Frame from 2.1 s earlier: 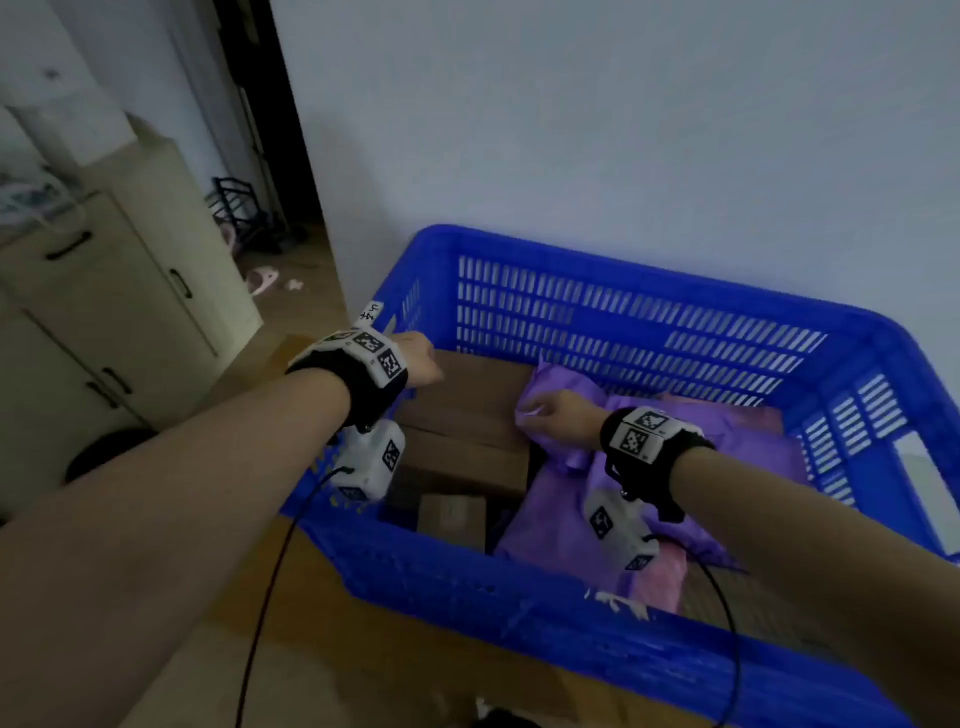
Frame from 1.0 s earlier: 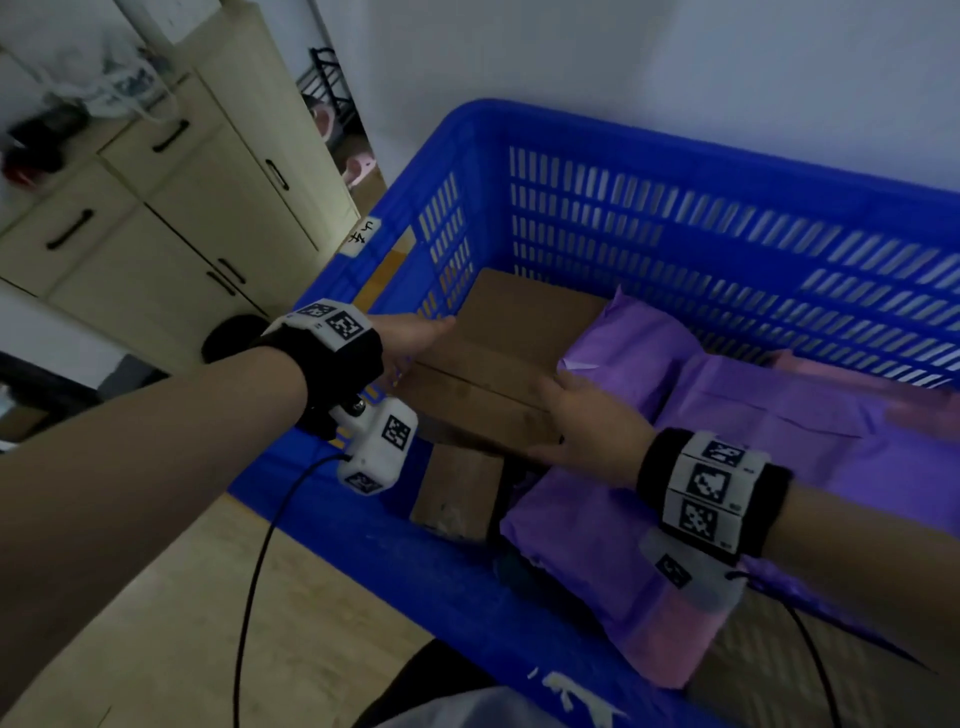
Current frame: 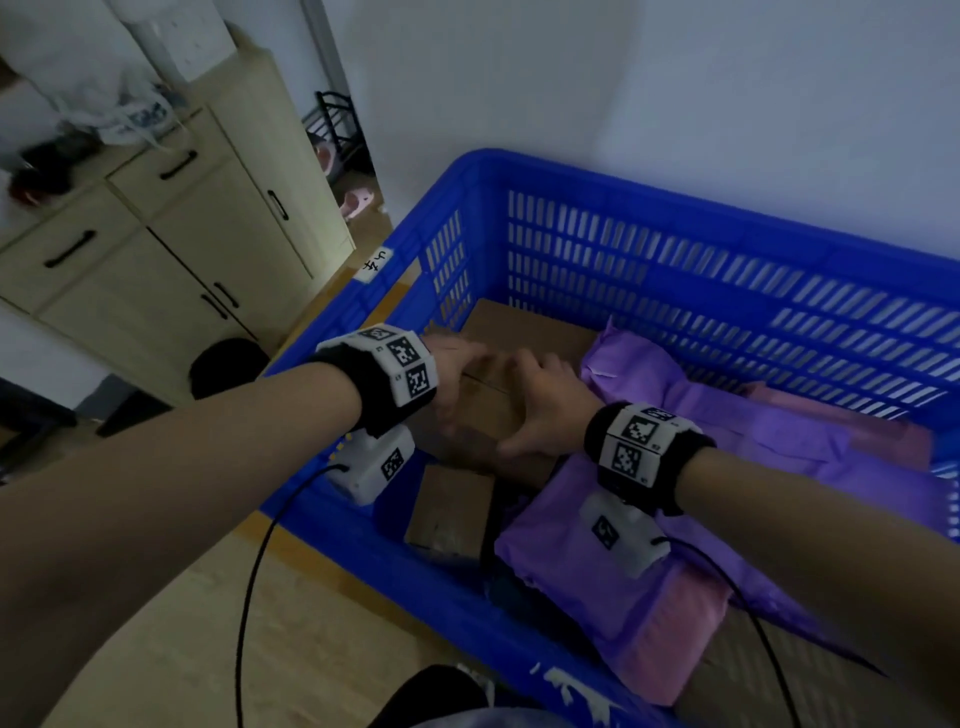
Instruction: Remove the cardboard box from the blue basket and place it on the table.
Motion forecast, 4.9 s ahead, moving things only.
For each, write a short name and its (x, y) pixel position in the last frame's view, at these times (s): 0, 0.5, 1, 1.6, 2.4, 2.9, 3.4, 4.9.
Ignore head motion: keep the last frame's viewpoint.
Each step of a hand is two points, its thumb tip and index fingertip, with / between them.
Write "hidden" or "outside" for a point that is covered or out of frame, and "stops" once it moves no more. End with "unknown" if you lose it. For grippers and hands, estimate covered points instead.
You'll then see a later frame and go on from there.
long cardboard box with shipping label: (487, 413) (487, 403) (498, 361) (622, 303) outside hidden hidden outside
left hand: (456, 430)/(490, 349) (440, 395)/(512, 307) (438, 371)/(519, 275) (490, 324)/(614, 190) (852, 213)/(874, 165) unknown
right hand: (494, 451)/(512, 374) (498, 417)/(520, 321) (556, 296)/(559, 307) (748, 299)/(667, 322) outside unknown

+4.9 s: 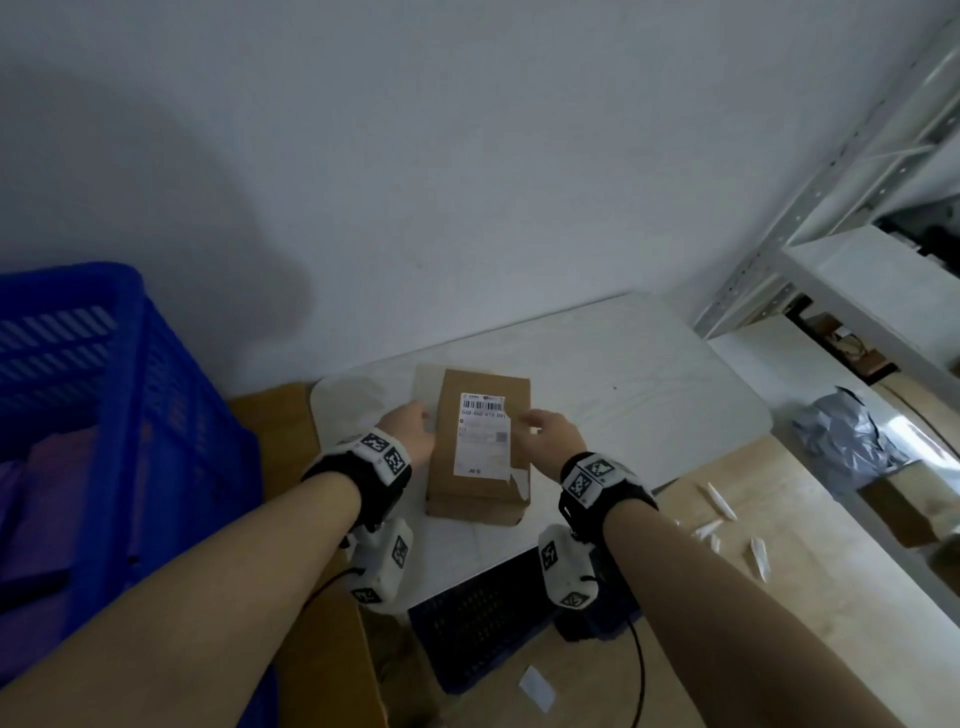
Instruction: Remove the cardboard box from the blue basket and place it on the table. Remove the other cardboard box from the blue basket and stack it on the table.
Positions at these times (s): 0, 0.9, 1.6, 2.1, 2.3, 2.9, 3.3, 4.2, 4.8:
long cardboard box with shipping label: (480, 444) (451, 444) stops
left hand: (429, 429)/(427, 409) outside outside outside outside outside outside outside outside
right hand: (511, 428)/(515, 416) outside outside outside outside outside outside outside outside

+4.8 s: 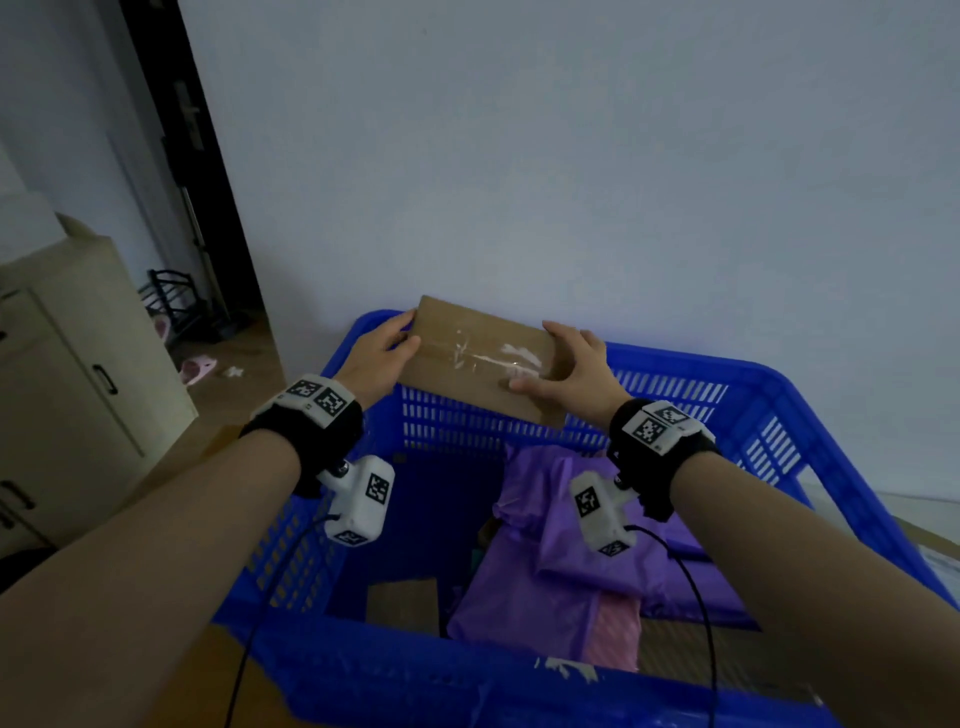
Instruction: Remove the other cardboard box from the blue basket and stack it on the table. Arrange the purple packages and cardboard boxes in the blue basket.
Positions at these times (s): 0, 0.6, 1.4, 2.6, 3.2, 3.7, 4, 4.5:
taped cardboard box with shipping label: (485, 360) (480, 340) (512, 321) outside outside outside outside outside
left hand: (418, 332)/(414, 307) (423, 284)/(383, 276) (469, 352)/(454, 323) outside outside outside/(949, 544) outside (918, 392)/(906, 376)
right hand: (512, 385)/(543, 325) (520, 408)/(556, 330) (570, 399)/(563, 361) outside outside outside outside outside

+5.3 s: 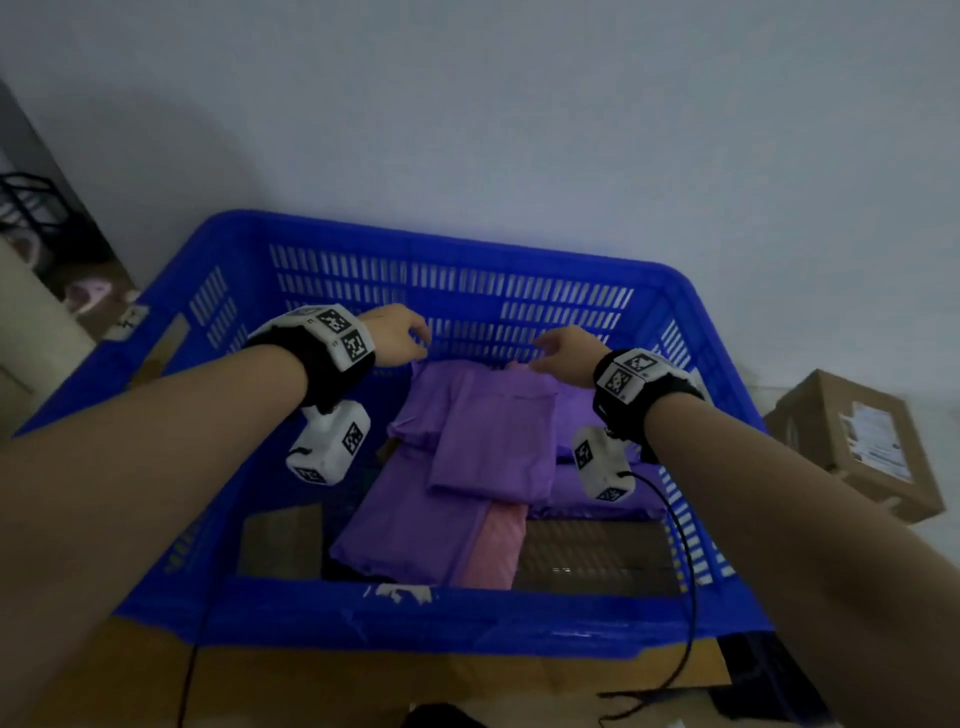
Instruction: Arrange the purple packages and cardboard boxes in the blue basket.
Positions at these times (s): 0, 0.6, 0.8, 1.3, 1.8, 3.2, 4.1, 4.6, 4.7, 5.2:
flat purple mailer package: (497, 435) (495, 439) (489, 432) (415, 316) (358, 281) (333, 275) (327, 405) (310, 410) (310, 407) (298, 392)
left hand: (426, 349)/(425, 338) (461, 417)/(471, 395) (455, 400)/(478, 384) (452, 322)/(434, 296) (351, 263)/(330, 265) (288, 285)/(274, 260) (299, 418)/(294, 387) (291, 418)/(285, 409) (294, 410)/(289, 400) (384, 376)/(390, 371)
right hand: (529, 362)/(538, 345) (536, 387)/(540, 379) (531, 367)/(542, 369) (466, 259)/(466, 256) (417, 232)/(424, 218) (399, 298)/(402, 258) (362, 407)/(370, 402) (324, 425)/(338, 414) (337, 416)/(340, 414) (457, 380)/(464, 366)

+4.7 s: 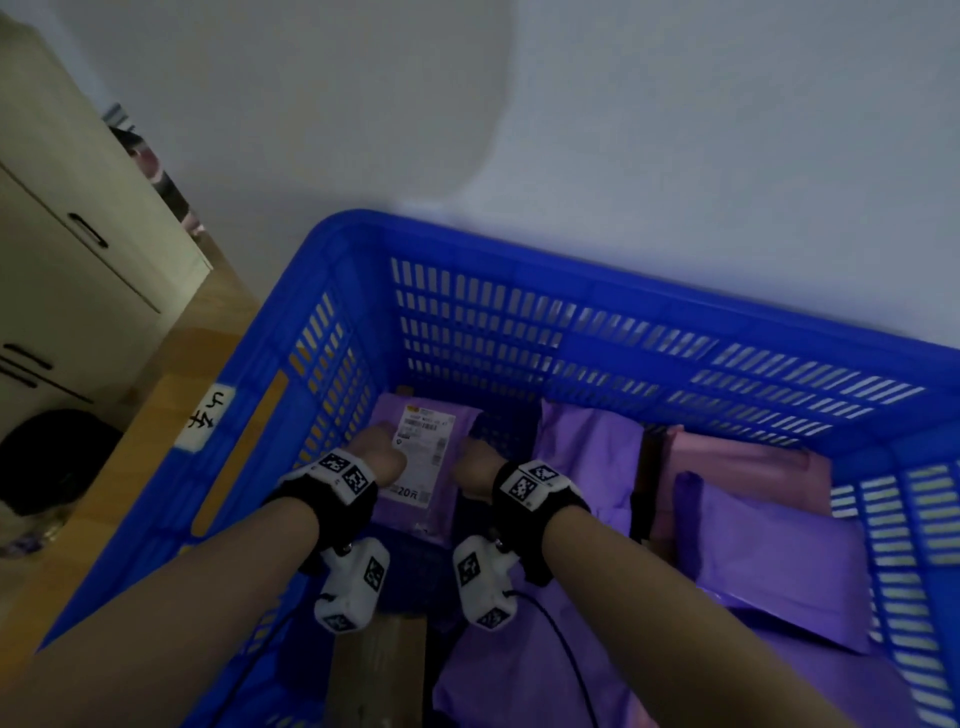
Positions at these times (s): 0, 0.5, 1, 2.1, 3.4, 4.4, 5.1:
small plump purple mailer package: (590, 458) (590, 458) (586, 482) (569, 317) (495, 537) (477, 516) (416, 459)
left hand: (399, 451)/(393, 427) (516, 443)/(521, 426) (536, 480)/(548, 459) (478, 294)/(489, 262) (516, 294)/(505, 271) (443, 394)/(435, 356) (391, 462)/(392, 419)
right hand: (447, 468)/(449, 454) (611, 462)/(618, 431) (607, 506)/(621, 470) (619, 351)/(622, 295) (577, 315)/(569, 315) (521, 413)/(537, 343) (443, 473)/(442, 444)

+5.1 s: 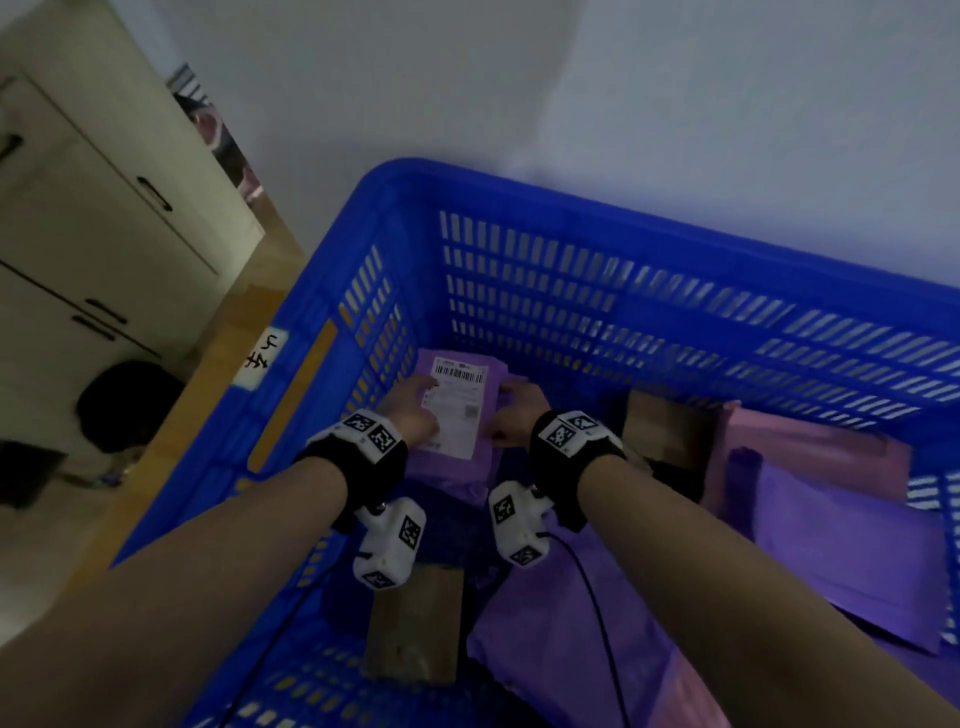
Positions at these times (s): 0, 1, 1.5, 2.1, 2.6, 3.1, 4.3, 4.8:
small plump purple mailer package: (454, 413) (423, 567) stops
small cardboard box with white label: (587, 477) (587, 477) (592, 467) (569, 418) (573, 372) (550, 361) (565, 416) (578, 412)
left hand: (429, 421)/(431, 380) (564, 412)/(559, 407) (579, 458)/(569, 463) (566, 364)/(565, 390) (579, 299)/(547, 318) (516, 316)/(506, 324) (529, 413)/(514, 390) (530, 419)/(539, 405)
right hand: (480, 435)/(480, 407) (615, 443)/(629, 446) (616, 473)/(606, 469) (606, 391)/(610, 389) (647, 348)/(632, 346) (627, 391)/(613, 364) (597, 421)/(607, 404) (605, 426)/(615, 425)

